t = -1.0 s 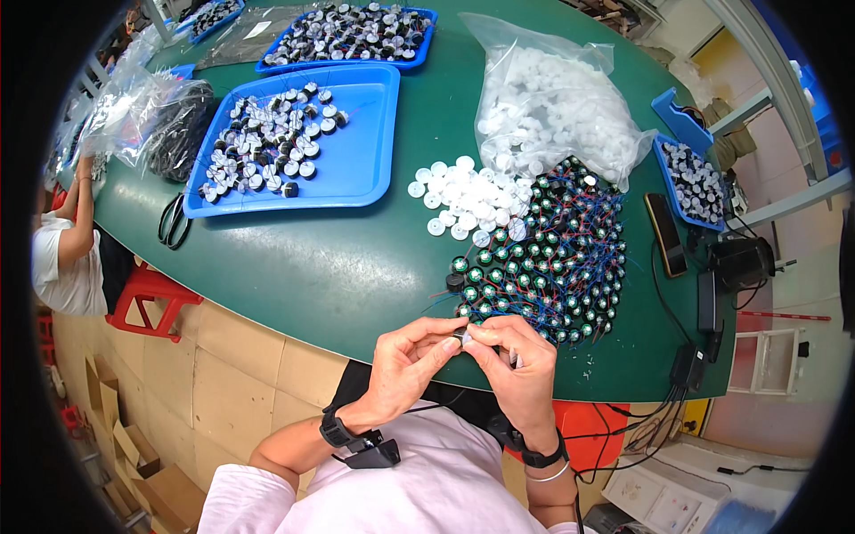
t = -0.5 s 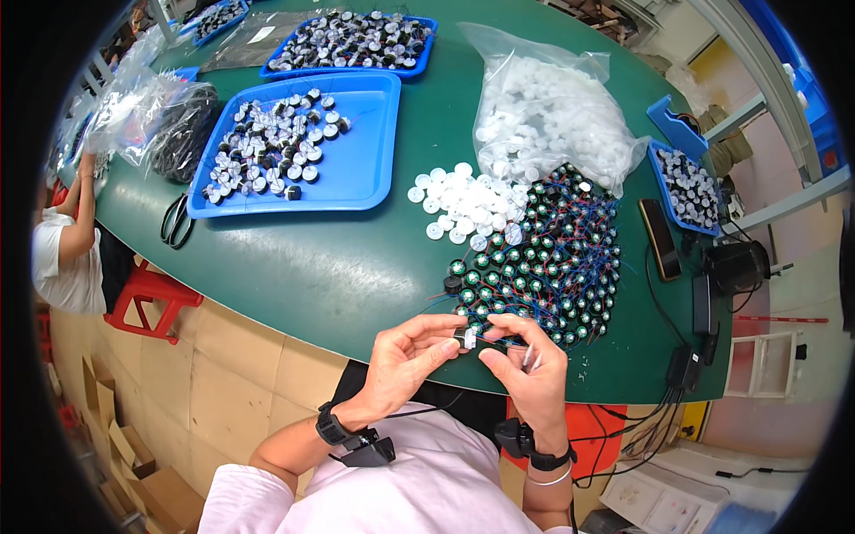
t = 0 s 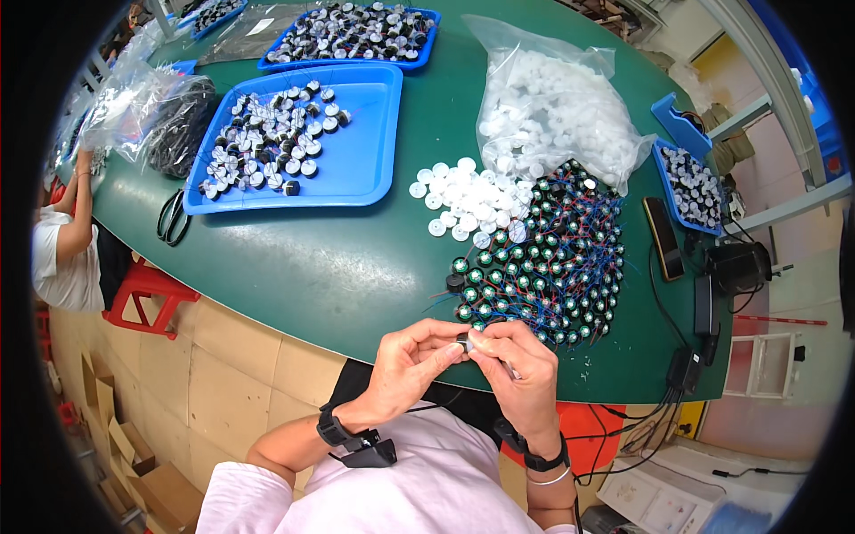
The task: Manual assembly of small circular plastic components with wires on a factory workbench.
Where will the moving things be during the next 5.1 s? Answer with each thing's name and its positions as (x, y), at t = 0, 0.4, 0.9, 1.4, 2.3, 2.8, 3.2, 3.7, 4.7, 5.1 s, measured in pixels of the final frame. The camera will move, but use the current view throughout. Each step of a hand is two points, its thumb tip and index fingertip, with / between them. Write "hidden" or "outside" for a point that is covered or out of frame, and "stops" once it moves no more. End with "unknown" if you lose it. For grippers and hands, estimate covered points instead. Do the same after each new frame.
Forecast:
black round component with white cap: (464, 343) (462, 346) (462, 338) (461, 342) (460, 348) (467, 341) (468, 342) (393, 298) hidden hidden
left hand: (458, 348)/(467, 330) (457, 350)/(468, 335) (459, 344)/(469, 327) (455, 346)/(464, 328) (453, 349)/(463, 338) (452, 340)/(465, 332) (457, 346)/(464, 330) (384, 298)/(398, 279) (458, 340)/(446, 321) (465, 359)/(452, 314)
right hand: (477, 352)/(475, 338) (482, 361)/(476, 343) (480, 370)/(474, 337) (472, 352)/(474, 332) (474, 361)/(469, 345) (496, 352)/(515, 307) (477, 353)/(479, 332) (569, 307)/(581, 288) (460, 324)/(457, 309) (483, 330)/(481, 325)

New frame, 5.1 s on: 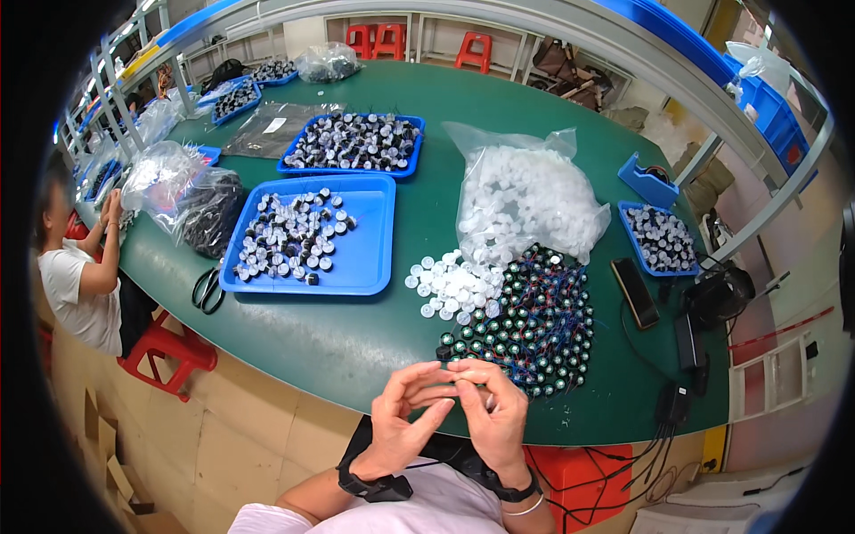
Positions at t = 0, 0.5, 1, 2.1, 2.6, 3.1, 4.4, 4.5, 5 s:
black and green round component with wires: hidden hidden (505, 409) (505, 422) (502, 429) (498, 427) hidden hidden hidden
white round plastic cap: (427, 310) (427, 310) (424, 311) (447, 397) (448, 395) (449, 397) (466, 401) (465, 402) (460, 407)
left hand: (449, 404)/(437, 370) (442, 410)/(438, 407) (423, 319)/(416, 306) (435, 394)/(444, 386) (434, 390)/(443, 385) (437, 394)/(444, 389) (457, 402)/(460, 388) (456, 401)/(459, 390) (460, 416)/(462, 397)
right hand: (461, 381)/(459, 377) (458, 420)/(462, 421) (485, 400)/(485, 401) (478, 411)/(483, 412) (473, 417)/(479, 421) (469, 412)/(474, 410) (465, 398)/(472, 392) (464, 399)/(471, 393) (459, 401)/(465, 394)

